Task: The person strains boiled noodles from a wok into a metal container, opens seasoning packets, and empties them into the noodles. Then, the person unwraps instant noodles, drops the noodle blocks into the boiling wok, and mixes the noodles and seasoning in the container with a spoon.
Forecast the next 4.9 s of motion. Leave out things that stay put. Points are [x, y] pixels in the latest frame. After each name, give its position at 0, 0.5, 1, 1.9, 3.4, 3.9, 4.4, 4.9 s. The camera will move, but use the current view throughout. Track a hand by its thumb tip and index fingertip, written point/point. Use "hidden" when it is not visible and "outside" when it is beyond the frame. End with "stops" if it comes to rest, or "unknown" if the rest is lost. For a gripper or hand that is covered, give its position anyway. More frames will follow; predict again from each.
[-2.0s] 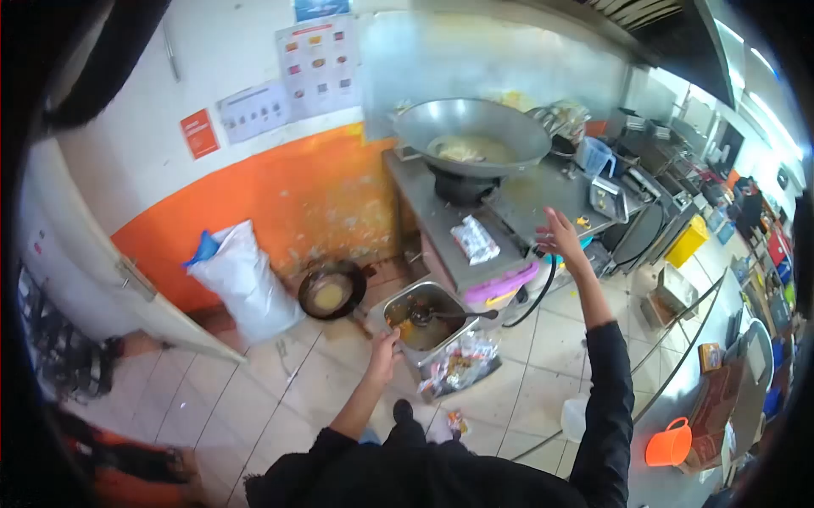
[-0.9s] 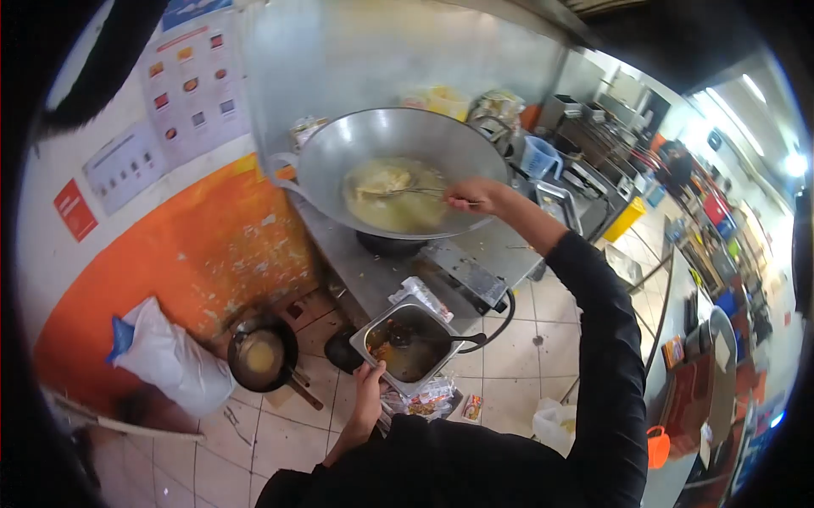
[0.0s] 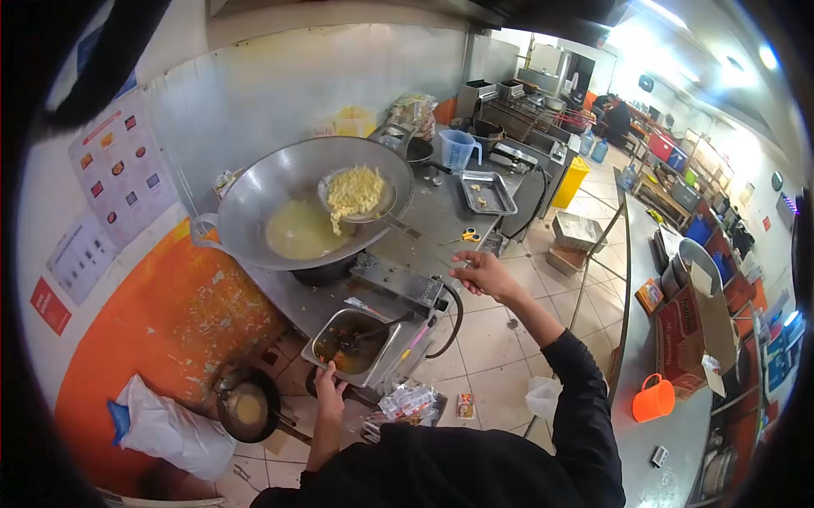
square steel container: [351, 345] [352, 340] [352, 320] [366, 333] stops
long-handled mesh strainer: [356, 194] [342, 197] [333, 188] [325, 211] [346, 275] [352, 294] [315, 202] [314, 223]
clump of boiled noodles: [355, 192] [342, 197] [331, 190] [326, 213] [347, 278] [352, 296] [315, 204] [313, 224]
black serving spoon: [379, 329] [377, 324] [374, 302] [388, 319] stops
left hand: [331, 363]/[331, 359] [331, 361]/[331, 357] [334, 342]/[336, 339] [356, 361]/[348, 355] [345, 365]/[344, 353] [339, 362]/[342, 352] [345, 364]/[345, 354] [349, 360]/[346, 353]
right hand: [453, 275]/[453, 262] [452, 284]/[450, 273] [458, 281]/[458, 269] [455, 294]/[456, 279] [536, 358]/[532, 338] [551, 373]/[543, 352] [473, 265]/[471, 250] [450, 256]/[449, 244]

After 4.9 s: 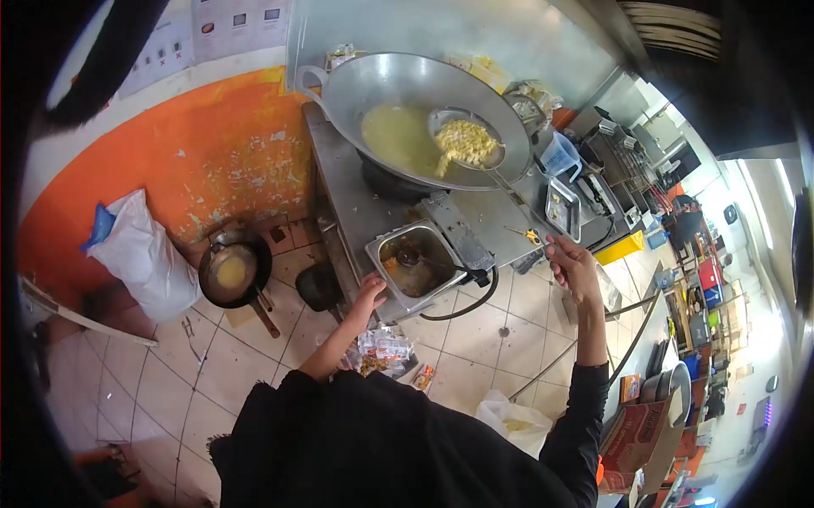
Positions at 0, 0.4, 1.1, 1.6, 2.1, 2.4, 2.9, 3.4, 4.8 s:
square steel container: [416, 264] [416, 265] [415, 267] [413, 268] [407, 267] [407, 271] [412, 271] [411, 271] [357, 281]
long-handled mesh strainer: [467, 140] [476, 134] [492, 151] [477, 232] [472, 248] [456, 247] [450, 249] [476, 250] [439, 149]
clump of boiled noodles: [466, 141] [476, 136] [490, 154] [477, 234] [471, 249] [458, 246] [410, 273] [408, 276] [356, 291]
black serving spoon: [443, 264] [444, 266] [437, 269] hidden hidden hidden hidden hidden [402, 290]
left hand: [381, 283]/[379, 274] [382, 285]/[382, 285] [383, 286]/[383, 289] [381, 288]/[382, 287] [382, 284]/[383, 278] [384, 291]/[384, 285] [388, 288]/[389, 289] [388, 287]/[388, 285] [320, 296]/[320, 292]
right hand: [550, 249]/[550, 238] [551, 258]/[551, 245] [586, 317]/[585, 299] [571, 391]/[573, 373] [561, 404]/[563, 387] [525, 389]/[528, 374] [524, 383]/[529, 366] [530, 390]/[537, 374] [512, 241]/[494, 243]

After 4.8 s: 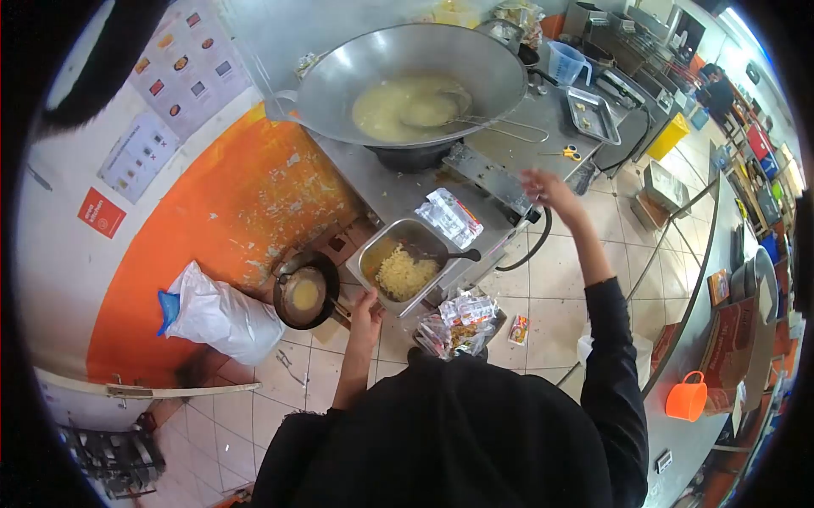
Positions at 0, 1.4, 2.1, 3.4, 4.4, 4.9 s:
square steel container: [402, 263] [426, 244] [427, 243] [429, 243] [437, 235] [439, 234]
clump of boiled noodles: [404, 272] [426, 250] [430, 249] [430, 251] [434, 246] [436, 245]
black serving spoon: [448, 255] [453, 238] [453, 237] [472, 232] [447, 243] [454, 240]
left hand: [372, 289]/[371, 285] [403, 270]/[406, 265] [405, 269]/[407, 264] [407, 270]/[406, 267] [419, 275]/[425, 274] [420, 276]/[425, 275]
right hand: [537, 167]/[523, 176] [537, 219]/[536, 225] [531, 225]/[536, 222] [536, 216]/[537, 221] stops

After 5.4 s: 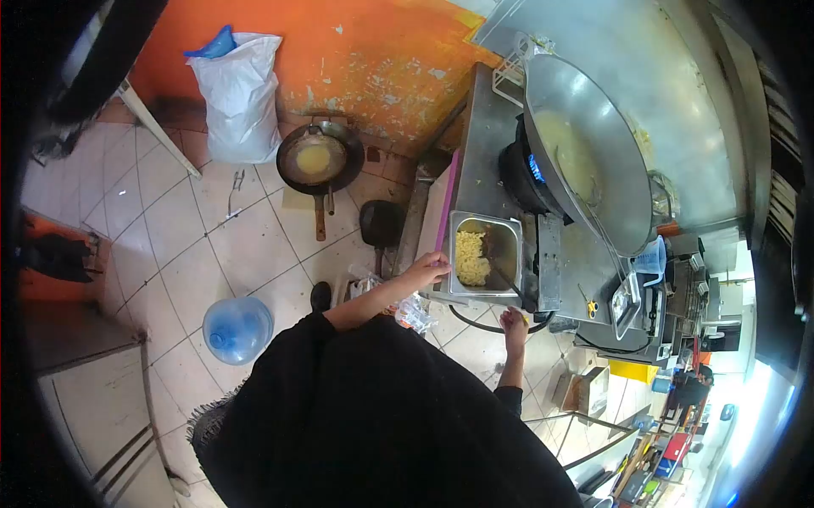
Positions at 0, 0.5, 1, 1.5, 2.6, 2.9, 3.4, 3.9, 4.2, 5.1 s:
white foil noodle wrapper: hidden [517, 255] [519, 311] [517, 305] [464, 315] [453, 316] [427, 331] hidden hidden hidden
silver seasoning sachet: hidden hidden hidden hidden hidden hidden [467, 336] [480, 339] [486, 336] [541, 379]
orange and black sauce sachet: hidden hidden hidden hidden hidden hidden hidden [462, 353] [465, 349] [509, 301]
left hand: [450, 266]/[448, 267] [436, 246]/[436, 248] [459, 237]/[459, 239] [484, 310]/[480, 311] [434, 322]/[431, 301] [424, 325]/[428, 315] [406, 332]/[410, 319] [461, 339]/[463, 334] [469, 340]/[469, 334] [514, 317]/[504, 302]
right hand: [512, 310]/[509, 307] [504, 277]/[511, 282] [516, 331]/[518, 331] [508, 319]/[514, 314] [483, 333]/[479, 327] [463, 330]/[464, 321] [470, 344]/[474, 343] [484, 350]/[484, 354] [488, 348]/[495, 343] [541, 380]/[545, 380]

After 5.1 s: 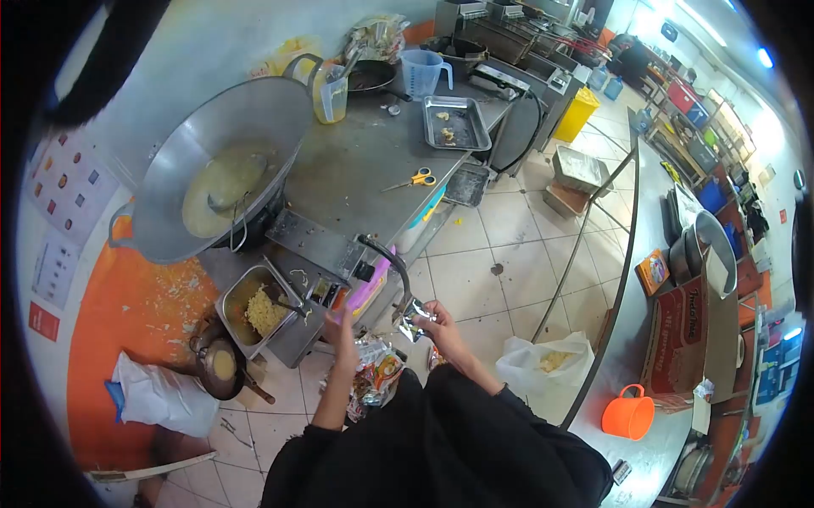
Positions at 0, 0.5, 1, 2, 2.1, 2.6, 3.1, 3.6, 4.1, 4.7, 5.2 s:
silver seasoning sachet: [413, 319] [389, 330] [405, 331] [403, 310] [394, 322] [390, 302] [382, 303] [347, 308] [344, 290] [333, 292] [326, 360]
yellow-handled scissors: [416, 180] [416, 180] [416, 180] [416, 180] [416, 180] [416, 180] [416, 180] [414, 178] [424, 173] [409, 328] [378, 381]
left hand: [340, 311]/[330, 308] [383, 330]/[376, 317] [350, 326]/[350, 310] [381, 314]/[382, 299] [393, 320]/[388, 304] [390, 308]/[385, 301] [392, 313]/[382, 302] [353, 306]/[352, 303] [346, 291]/[342, 282] [332, 295]/[333, 283] [329, 364]/[327, 355]
right hand: [414, 320]/[420, 313] [397, 312]/[406, 313] [422, 300]/[423, 294] [409, 301]/[411, 299] [399, 306]/[401, 303] [400, 301]/[398, 291] [390, 294]/[383, 289] [425, 181]/[421, 172] [436, 185]/[439, 185] [408, 353]/[410, 334] [376, 398]/[382, 391]

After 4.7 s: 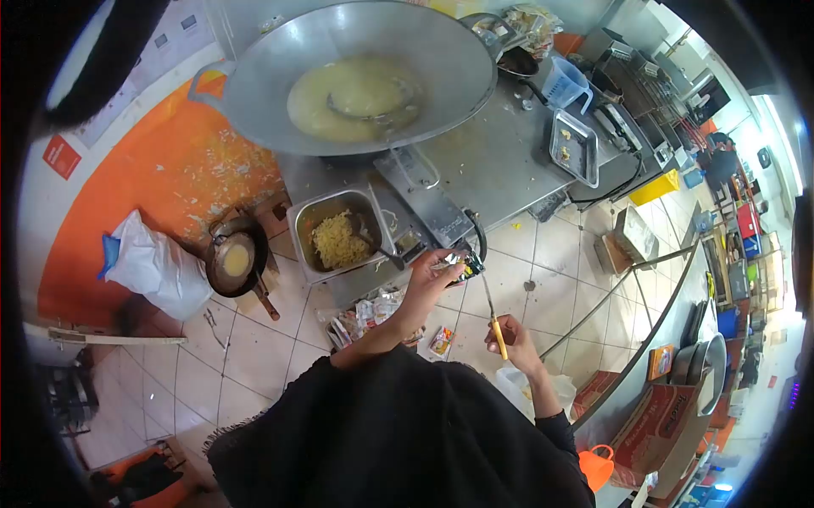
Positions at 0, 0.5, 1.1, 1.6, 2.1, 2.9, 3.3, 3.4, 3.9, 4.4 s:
silver seasoning sachet: [459, 264] [403, 321] [379, 341] [343, 337] [343, 317] [334, 236] [337, 238] [338, 237] [333, 240] [336, 243]
yellow-handled scissors: [495, 323] [437, 358] [398, 361] [501, 300] [472, 196] [464, 206] stops
left hand: [460, 268]/[460, 255] [406, 326]/[405, 316] [378, 350]/[377, 339] [346, 342]/[343, 326] [347, 331]/[344, 312] [322, 253]/[327, 237] [316, 240]/[322, 232] [316, 238]/[321, 231] [318, 243]/[314, 237] [325, 248]/[327, 237]
right hand: [487, 345]/[492, 327] [431, 374]/[438, 368] [398, 375]/[403, 378] [494, 306]/[501, 307] [480, 202]/[486, 193] [345, 239]/[345, 235] [354, 238]/[354, 233] [357, 238]/[356, 233] [351, 245]/[350, 239] [348, 245]/[355, 240]

